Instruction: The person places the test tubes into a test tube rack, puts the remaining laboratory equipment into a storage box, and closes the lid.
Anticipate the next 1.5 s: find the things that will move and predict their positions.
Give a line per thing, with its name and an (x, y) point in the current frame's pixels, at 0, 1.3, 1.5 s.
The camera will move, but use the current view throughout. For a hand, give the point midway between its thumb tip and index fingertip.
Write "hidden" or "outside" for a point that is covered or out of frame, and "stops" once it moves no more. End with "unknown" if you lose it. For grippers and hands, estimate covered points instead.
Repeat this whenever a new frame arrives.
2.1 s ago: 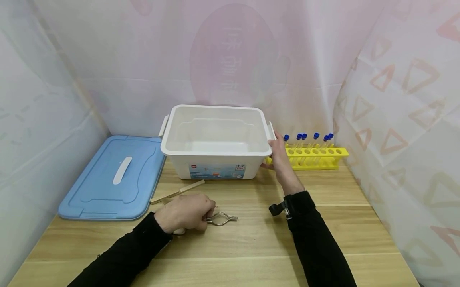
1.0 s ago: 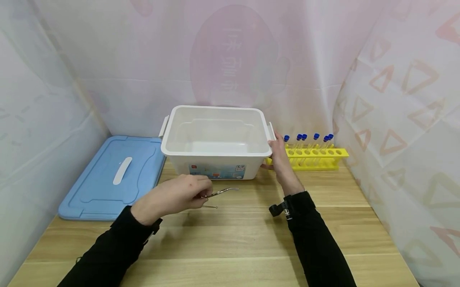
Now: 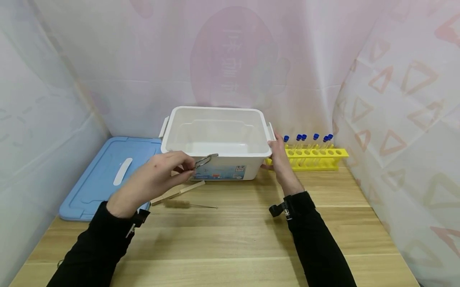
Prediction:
metal crucible tongs: (196, 164) (195, 118) (196, 116)
left hand: (187, 173) (188, 124) (189, 121)

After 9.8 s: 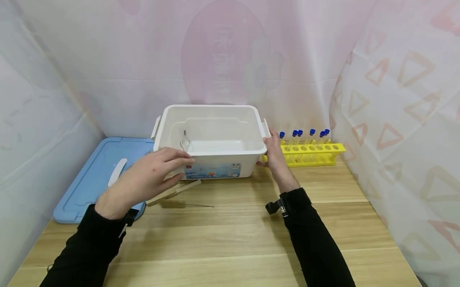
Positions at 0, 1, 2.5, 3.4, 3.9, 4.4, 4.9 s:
test tube brush with wire handle: (185, 205) (185, 205) hidden (195, 185) (200, 184) (199, 162) (198, 137)
left hand: (183, 170) (192, 198) (182, 204) (187, 195) (190, 191) (187, 169) (190, 143)

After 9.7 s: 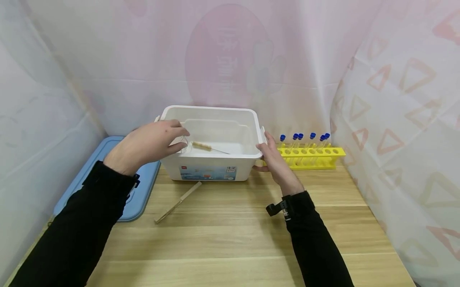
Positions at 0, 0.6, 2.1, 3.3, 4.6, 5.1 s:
wooden test tube clamp: (178, 202) (178, 202) (181, 200) (185, 199) (194, 156) (199, 140)
left hand: (181, 143) (172, 158) (178, 201) (176, 200) (176, 158) (180, 140)

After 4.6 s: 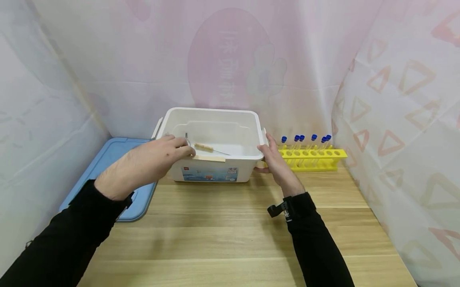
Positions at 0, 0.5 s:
wooden test tube clamp: (195, 157) (201, 141)
left hand: (178, 160) (182, 141)

